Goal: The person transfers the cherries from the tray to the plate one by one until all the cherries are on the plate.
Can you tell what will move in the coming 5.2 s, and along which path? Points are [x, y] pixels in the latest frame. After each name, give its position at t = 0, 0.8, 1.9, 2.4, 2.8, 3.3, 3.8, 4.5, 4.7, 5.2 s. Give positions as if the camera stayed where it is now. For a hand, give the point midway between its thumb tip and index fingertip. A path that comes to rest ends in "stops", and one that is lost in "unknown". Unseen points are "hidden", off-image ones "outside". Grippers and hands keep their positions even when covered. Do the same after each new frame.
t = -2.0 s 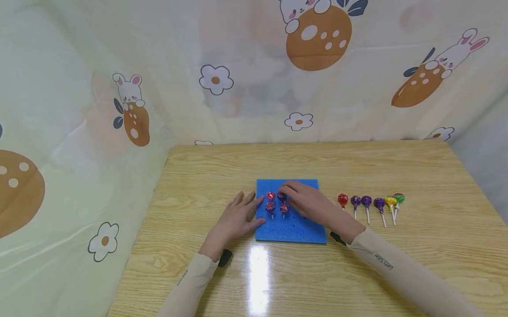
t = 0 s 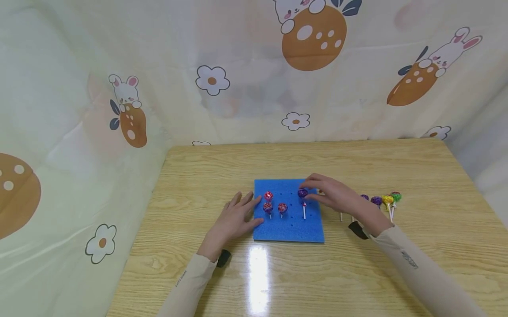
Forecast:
dark purple lollipop: [302, 195] [319, 193] [340, 192] [348, 190] [353, 191] [360, 192] [369, 193] [384, 193] [390, 192] [404, 193]
right hand: [309, 193] [325, 190] [346, 189] [353, 188] [358, 188] [364, 189] [373, 190] [386, 191] [393, 190] [406, 191]

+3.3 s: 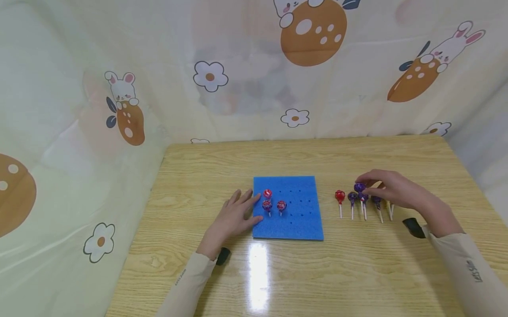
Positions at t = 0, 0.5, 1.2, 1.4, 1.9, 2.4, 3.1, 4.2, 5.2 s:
dark purple lollipop: [360, 189] [369, 190] [384, 190] [390, 190] [404, 190] [408, 194] stops
right hand: [364, 187] [373, 188] [387, 188] [393, 188] [407, 188] [412, 192] [412, 194] unknown

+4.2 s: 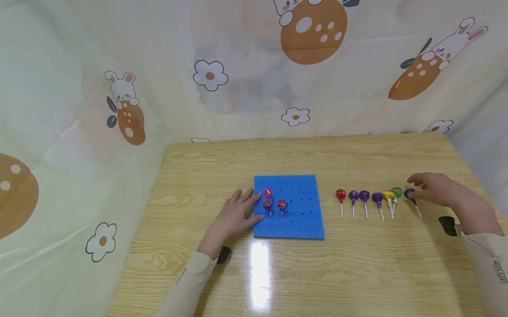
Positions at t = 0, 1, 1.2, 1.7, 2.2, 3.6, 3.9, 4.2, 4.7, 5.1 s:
purple lollipop with red logo: [283, 205] [283, 205] [283, 205] [283, 205] [283, 205] [282, 204] [286, 199] [288, 200] [292, 201] [298, 201]

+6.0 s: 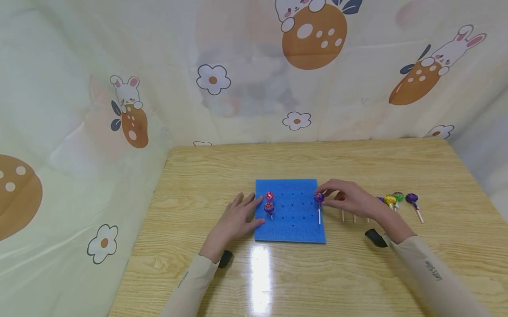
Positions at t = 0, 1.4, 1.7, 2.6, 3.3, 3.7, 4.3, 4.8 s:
purple lollipop with red logo: [319, 200] [358, 202] [370, 203] [405, 200] [427, 201] [427, 201] stops
right hand: [326, 197] [362, 199] [374, 200] [407, 197] [427, 199] stops

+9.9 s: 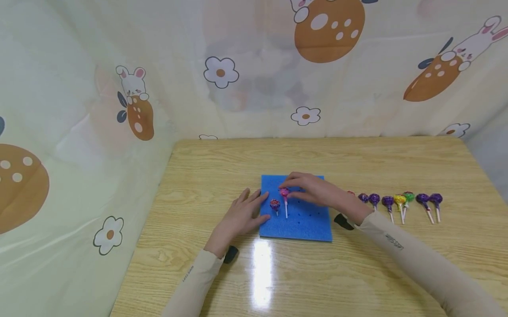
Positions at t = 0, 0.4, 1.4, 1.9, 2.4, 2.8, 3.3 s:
pink lollipop: [284, 194] [297, 195] [327, 194] [341, 195] [353, 197] [369, 199] [389, 201]
right hand: [291, 193] [302, 193] [332, 193] [345, 193] [357, 195] [371, 196] [390, 199]

